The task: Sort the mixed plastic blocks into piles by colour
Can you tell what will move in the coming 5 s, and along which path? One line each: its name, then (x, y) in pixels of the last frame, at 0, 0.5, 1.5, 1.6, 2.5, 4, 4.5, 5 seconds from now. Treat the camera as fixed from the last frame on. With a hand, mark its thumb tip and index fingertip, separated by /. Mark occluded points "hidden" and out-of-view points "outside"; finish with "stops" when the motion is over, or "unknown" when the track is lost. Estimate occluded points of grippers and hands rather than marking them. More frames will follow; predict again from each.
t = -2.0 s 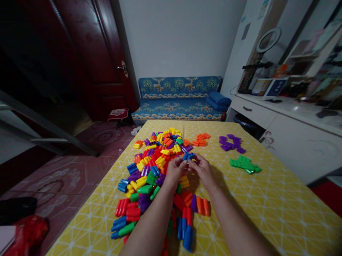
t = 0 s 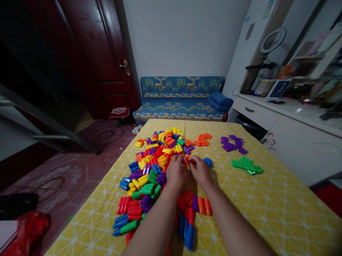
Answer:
orange plastic block: (186, 161) hidden hidden hidden hidden hidden hidden (206, 145)
orange plastic block: (188, 143) (188, 143) (186, 142) (190, 139) (188, 137) hidden (191, 144) (201, 170)
green plastic block: (181, 142) (181, 142) (180, 142) (184, 139) (186, 133) hidden (186, 141) (193, 166)
left hand: (185, 166)/(187, 157) (186, 168)/(189, 166) (186, 168)/(188, 167) (185, 168)/(188, 167) (186, 170)/(188, 170) (186, 170)/(188, 170) (186, 161)/(182, 154) (192, 165)/(193, 162)

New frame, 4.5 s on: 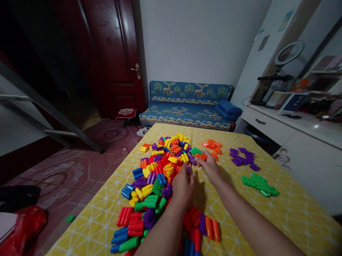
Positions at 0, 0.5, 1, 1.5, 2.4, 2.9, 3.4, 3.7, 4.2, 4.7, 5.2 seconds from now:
orange plastic block: (201, 156) (213, 189) (216, 187) (220, 151) hidden hidden hidden hidden hidden hidden hidden
green plastic block: (196, 151) (202, 180) (195, 175) (196, 175) (247, 181) stops
orange plastic block: (213, 229) (213, 229) (213, 229) (213, 229) (213, 229) (212, 229) (218, 196) (219, 181) (202, 152) (202, 152) hidden
left hand: (193, 173)/(189, 164) (200, 179)/(201, 175) (192, 171)/(193, 169) (194, 171)/(193, 167) (195, 177)/(198, 174) (195, 177)/(198, 175) (197, 179)/(200, 178) (197, 179)/(200, 178) (196, 179)/(199, 178) (193, 175)/(197, 174) (193, 176)/(197, 174)
right hand: (196, 157)/(197, 152) (202, 182)/(203, 178) (213, 177)/(210, 173) (211, 151)/(215, 145) (242, 183)/(242, 176) (215, 244)/(206, 218) (216, 198)/(217, 194) (216, 182)/(217, 179) (215, 166)/(216, 160) (205, 177)/(201, 170) (197, 149)/(196, 146)

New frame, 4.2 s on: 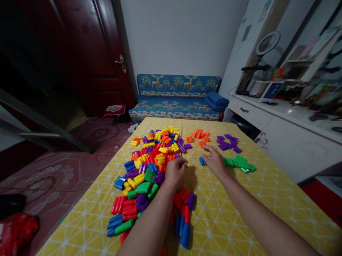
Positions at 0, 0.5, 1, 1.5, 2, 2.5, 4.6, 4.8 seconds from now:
purple plastic block: (188, 146) (188, 146) (188, 146) (183, 149) (185, 149) (186, 164) (250, 140) (250, 140)
purple plastic block: (183, 149) (183, 149) (183, 149) (181, 147) (184, 158) (170, 152) hidden hidden
left hand: (185, 165)/(188, 164) (182, 162)/(186, 160) (183, 163)/(186, 160) (183, 163)/(186, 161) (181, 155)/(177, 149) (173, 151)/(176, 153) (184, 165)/(188, 162) (182, 163)/(186, 159)
right hand: (202, 152)/(203, 147) (193, 162)/(190, 157) (186, 139)/(186, 136) (182, 154)/(181, 148) (184, 156)/(181, 155) (184, 167)/(181, 163) (223, 130)/(228, 127) (198, 145)/(199, 142)

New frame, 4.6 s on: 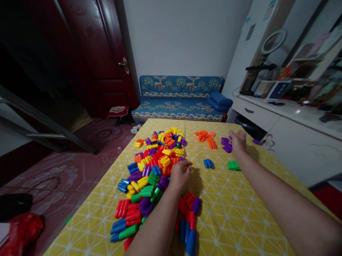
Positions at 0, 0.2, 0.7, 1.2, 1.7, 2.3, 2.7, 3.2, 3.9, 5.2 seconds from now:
purple plastic block: (197, 206) (197, 206) (196, 192) (196, 180) (196, 169) (189, 162) (184, 163) (183, 161) (205, 165) hidden
blue plastic block: (191, 242) (191, 242) (192, 239) (190, 176) (197, 182) (197, 182) (197, 182) (197, 182) (197, 182) hidden
blue plastic block: (184, 232) (184, 232) (184, 231) (185, 208) (185, 189) stops
red plastic block: (191, 220) (191, 220) (190, 220) (192, 207) (195, 189) stops
red plastic block: (189, 200) (189, 200) (188, 200) (187, 190) (195, 197) stops
left hand: (189, 168)/(193, 164) (186, 166)/(190, 161) (185, 165)/(190, 161) (184, 162)/(187, 158) (182, 161)/(186, 157) (189, 162)/(190, 161) (185, 161)/(188, 159) (182, 160)/(185, 157) stops
right hand: (229, 131)/(234, 129) (203, 147)/(204, 144) (190, 246)/(188, 202) (188, 176)/(186, 164) (190, 171)/(189, 162) (194, 167)/(194, 162) (192, 166)/(192, 163) (200, 159)/(201, 153) (208, 162)/(207, 160) (185, 186)/(181, 179)

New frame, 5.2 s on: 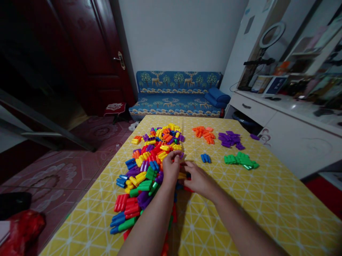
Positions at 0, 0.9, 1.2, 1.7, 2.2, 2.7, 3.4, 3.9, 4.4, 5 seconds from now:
yellow plastic block: (182, 176) hidden hidden (203, 169) stops
blue plastic block: hidden (192, 177) (190, 175) (210, 154) stops
blue plastic block: (182, 182) (182, 182) hidden hidden hidden hidden (181, 155) (194, 155) (197, 151) (196, 157)
red plastic block: (191, 181) (191, 181) (191, 181) (191, 181) (191, 181) (192, 177) (192, 173) (194, 175) (193, 172) (195, 168)
left hand: (178, 156)/(182, 153) (182, 161)/(186, 157) (182, 161)/(186, 157) (181, 161)/(186, 157) (181, 160)/(186, 157) (181, 155)/(185, 154) (180, 152)/(180, 150) (190, 157)/(188, 155) (197, 175)/(199, 169) (186, 155)/(188, 159)
right hand: (183, 180)/(178, 173) (200, 178)/(190, 176) (195, 178)/(187, 173) (214, 156)/(211, 149) (199, 165)/(198, 161) (188, 178)/(183, 172) (190, 175)/(190, 172) (196, 156)/(195, 152) (201, 154)/(198, 148) (193, 169)/(189, 165)

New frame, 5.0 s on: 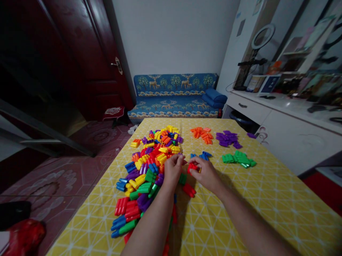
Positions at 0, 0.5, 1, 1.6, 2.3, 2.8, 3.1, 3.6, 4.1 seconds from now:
red plastic block: (192, 168) (208, 184) (267, 181) stops
bunch of green blocks: (241, 159) (241, 159) (241, 159) (238, 155) (236, 145) (237, 149) (233, 147) (239, 153) (239, 153)
right hand: (190, 169)/(187, 166) (208, 185)/(207, 182) (262, 179)/(267, 176) (226, 154)/(232, 151) (225, 146)/(230, 144) (229, 150)/(234, 148) (232, 148)/(233, 145) (243, 138)/(244, 140) (244, 136)/(246, 134)

